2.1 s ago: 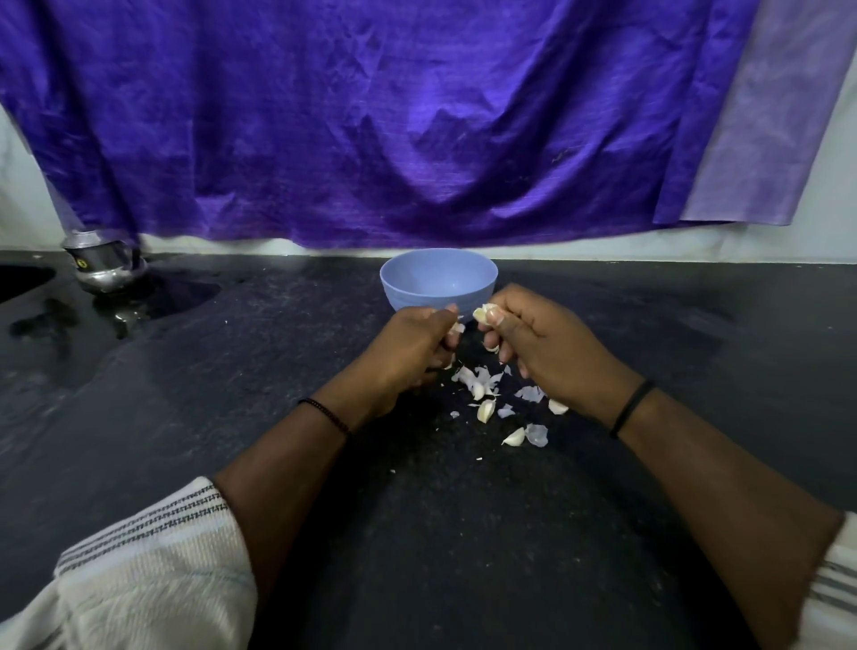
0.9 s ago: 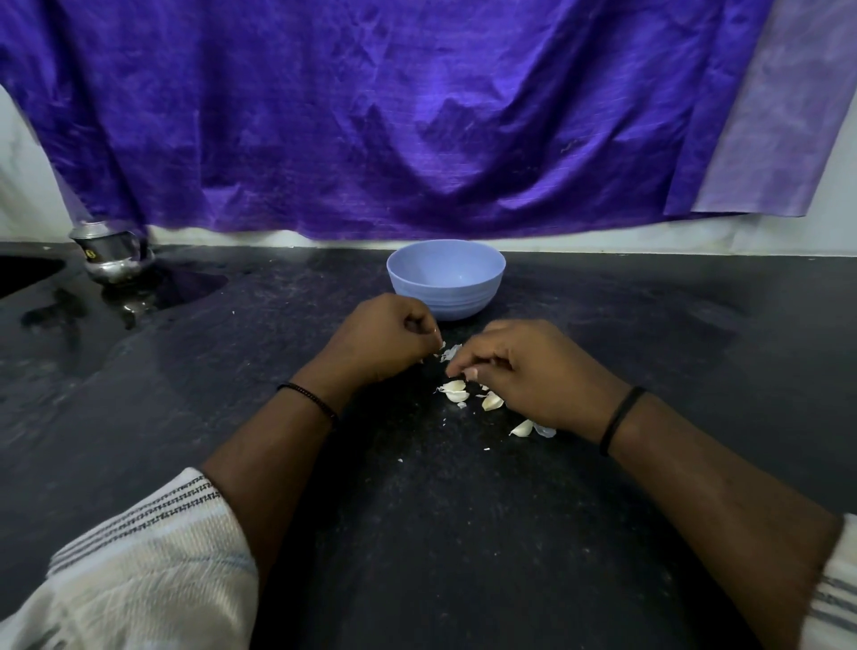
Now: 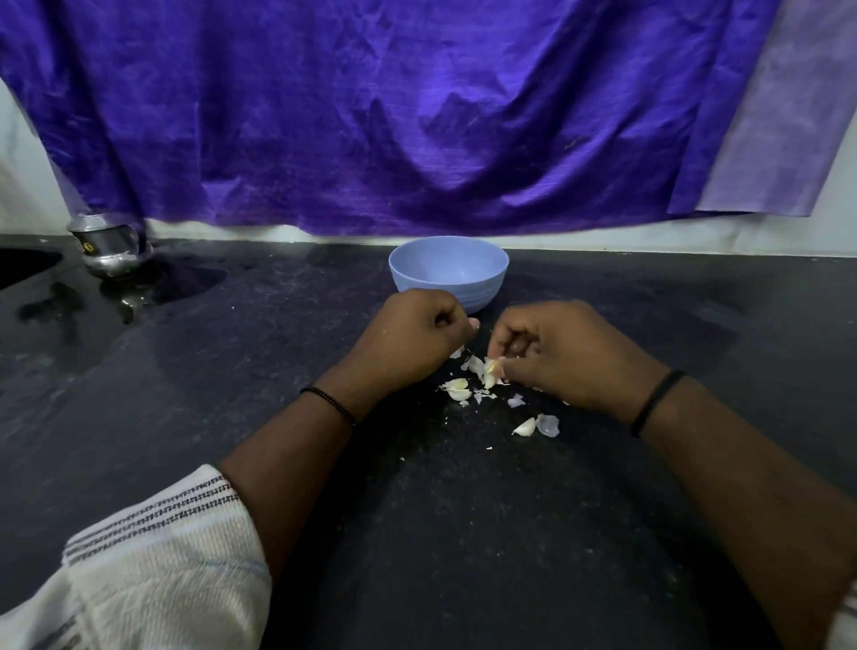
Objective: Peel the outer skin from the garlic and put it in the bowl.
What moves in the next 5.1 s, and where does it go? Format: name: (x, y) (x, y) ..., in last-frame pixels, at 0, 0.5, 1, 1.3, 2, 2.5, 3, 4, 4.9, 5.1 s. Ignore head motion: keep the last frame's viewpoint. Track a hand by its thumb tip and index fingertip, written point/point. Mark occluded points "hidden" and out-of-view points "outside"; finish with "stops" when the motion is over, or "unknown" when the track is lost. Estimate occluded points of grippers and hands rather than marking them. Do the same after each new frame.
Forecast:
small garlic clove: (494, 369) (487, 327) (490, 329) (493, 319) (496, 315) (488, 314) (483, 304) (476, 303) (491, 313) (490, 311)
left hand: (474, 322)/(459, 343) (483, 336)/(483, 335) (486, 328)/(493, 336) (488, 324)/(494, 334) (485, 321)/(490, 320) (481, 313)/(489, 320) (471, 307)/(484, 316) (471, 302)/(479, 310) (480, 316)/(486, 330) (480, 313)/(482, 331)
right hand: (494, 371)/(493, 362) (494, 325)/(496, 326) (489, 328)/(503, 339) (504, 316)/(503, 324) (510, 314)/(503, 316) (503, 316)/(497, 319) (505, 313)/(498, 314) (517, 308)/(498, 302) (486, 317)/(501, 327) (486, 314)/(503, 326)

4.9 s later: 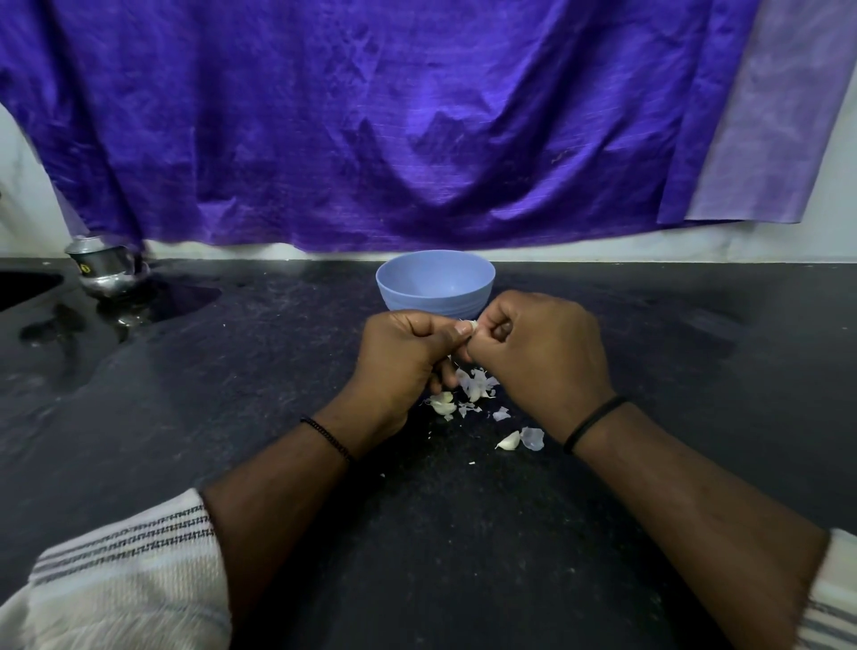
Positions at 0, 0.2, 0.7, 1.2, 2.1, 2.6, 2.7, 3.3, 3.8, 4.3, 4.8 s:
small garlic clove: (473, 326) (472, 324) (470, 319) (456, 306) (469, 318) (477, 317) (472, 317) (464, 313) (465, 314) (469, 314) (476, 329)
left hand: (463, 329)/(468, 342) (462, 325)/(465, 344) (460, 321)/(472, 332) (447, 313)/(464, 309) (464, 320)/(472, 334) (471, 324)/(480, 334) (470, 323)/(473, 332) (456, 315)/(469, 326) (455, 317)/(461, 318) (461, 311)/(465, 322) (463, 324)/(469, 331)
right hand: (467, 329)/(482, 339) (467, 326)/(485, 338) (481, 322)/(485, 328) (495, 338)/(488, 348) (470, 324)/(479, 330) (479, 327)/(487, 331) (481, 326)/(488, 330) (488, 314)/(484, 327) (473, 325)/(476, 323) (480, 316)/(477, 318) (475, 329)/(484, 339)

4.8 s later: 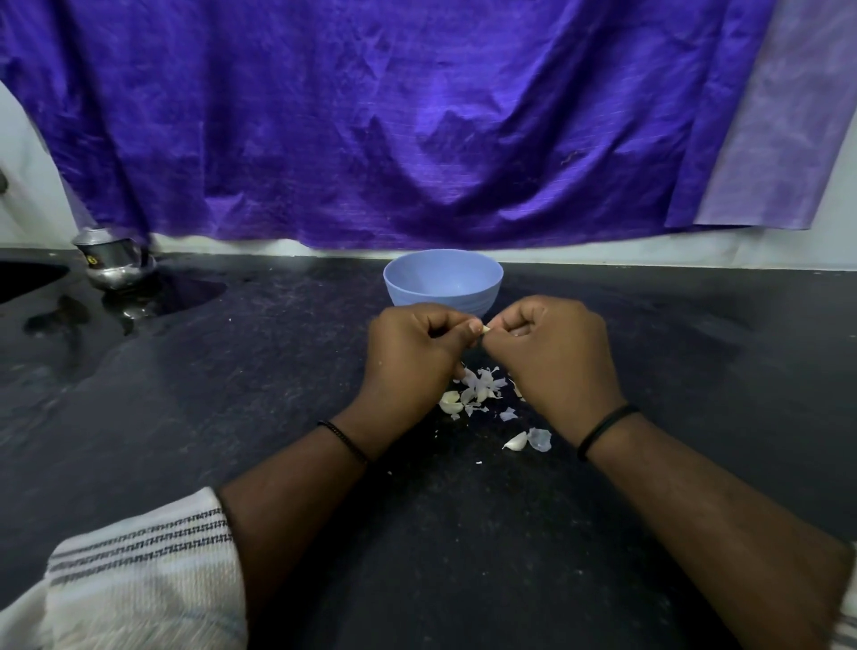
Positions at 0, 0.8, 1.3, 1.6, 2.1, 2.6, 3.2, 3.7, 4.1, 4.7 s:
small garlic clove: (485, 328) (481, 316) (479, 315) (475, 311) (468, 306) (485, 304) hidden hidden hidden hidden
white garlic clove: (482, 394) (482, 394) (482, 394) (482, 394) (482, 394) (482, 394) (482, 394) (482, 394) (482, 394) (491, 336)
left hand: (471, 323)/(477, 330) (467, 320)/(470, 321) (468, 317)/(477, 320) (461, 309)/(474, 316) (456, 303)/(466, 313) (426, 301)/(434, 317) (442, 308)/(449, 322) (480, 345)/(479, 353) (471, 350)/(481, 352) (483, 327)/(484, 342)
right hand: (483, 328)/(492, 339) (493, 320)/(489, 323) (488, 320)/(485, 324) (505, 312)/(494, 318) (487, 316)/(481, 304) (488, 309)/(490, 302) (464, 233)/(455, 231) (515, 363)/(515, 372) (491, 378)/(484, 368) (494, 336)/(495, 332)

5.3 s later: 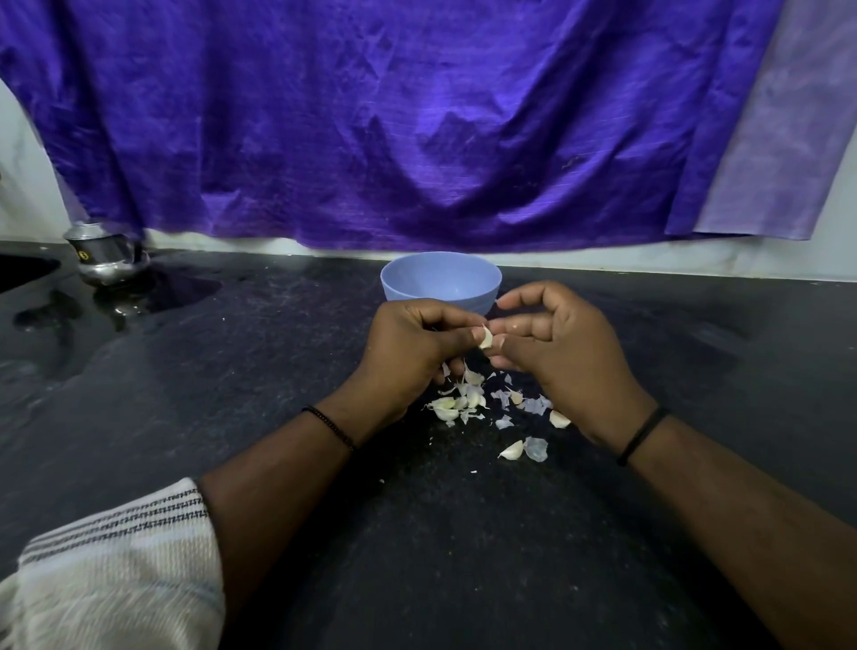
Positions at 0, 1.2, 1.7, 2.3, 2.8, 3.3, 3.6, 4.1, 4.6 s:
left hand: (481, 333)/(482, 325) (477, 324)/(481, 333) (471, 365)/(482, 358) (479, 339)/(481, 346) (487, 348)/(484, 352) (470, 350)/(477, 356) (466, 354)/(476, 363) (474, 355)/(479, 366) (488, 340)/(494, 346)
right hand: (490, 341)/(501, 307) (492, 335)/(495, 324) (494, 344)/(495, 334) (495, 339)/(500, 335) (494, 346)/(491, 349) (493, 343)/(488, 345) (495, 343)/(484, 341) (498, 346)/(487, 344) (502, 335)/(497, 339)

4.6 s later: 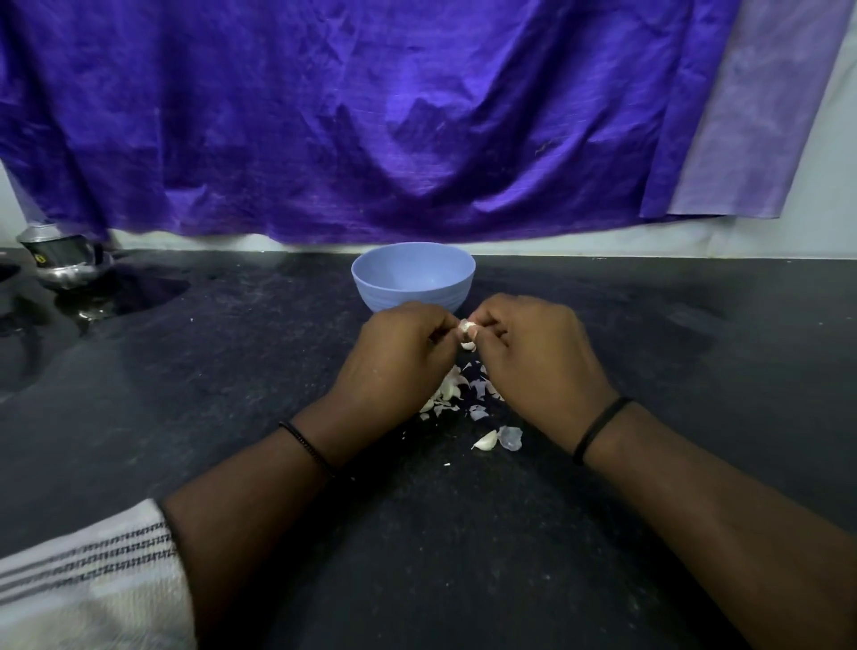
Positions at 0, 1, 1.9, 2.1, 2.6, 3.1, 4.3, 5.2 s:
white garlic clove: (466, 327) (462, 346) (449, 317) (452, 318) (456, 318) (454, 318) (468, 309) (462, 312)
left hand: (459, 329)/(466, 335) (456, 338)/(443, 359) (436, 327)/(444, 342) (440, 326)/(449, 339) (438, 324)/(448, 337) (436, 326)/(443, 340) (455, 317)/(460, 318) (457, 320)/(460, 319)
right hand: (473, 324)/(469, 328) (468, 328)/(465, 346) (467, 317)/(452, 320) (470, 320)/(456, 322) (472, 323)/(463, 308) (464, 320)/(457, 311) (472, 308)/(470, 297) (468, 316)/(464, 302)

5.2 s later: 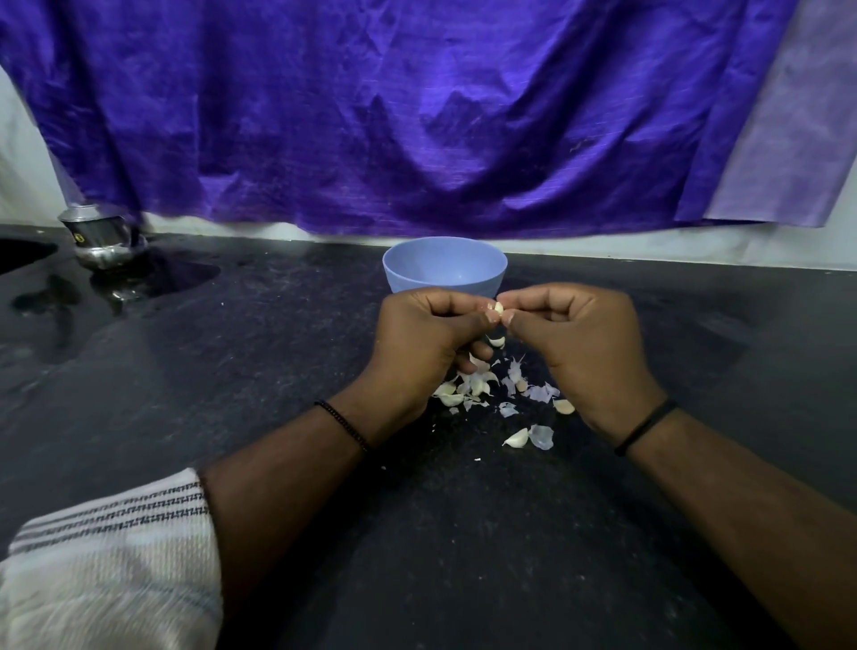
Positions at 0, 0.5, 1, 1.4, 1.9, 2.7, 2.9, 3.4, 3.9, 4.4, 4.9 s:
left hand: (493, 316)/(495, 315) (496, 318)/(496, 316) (488, 317)/(493, 313) (487, 316)/(492, 314) (494, 323)/(501, 319) (487, 312)/(496, 319) (486, 309)/(495, 315) (475, 300)/(487, 296) (479, 301)/(490, 292) (489, 311)/(496, 306) (498, 314)/(498, 309)
right hand: (504, 312)/(501, 298) (507, 316)/(504, 302) (509, 311)/(508, 296) (505, 308)/(503, 311) (508, 319)/(508, 325) (506, 318)/(508, 324) (514, 317)/(508, 322) (492, 329)/(510, 337) (500, 306)/(498, 306) (506, 315)/(510, 302) (505, 306)/(507, 292)

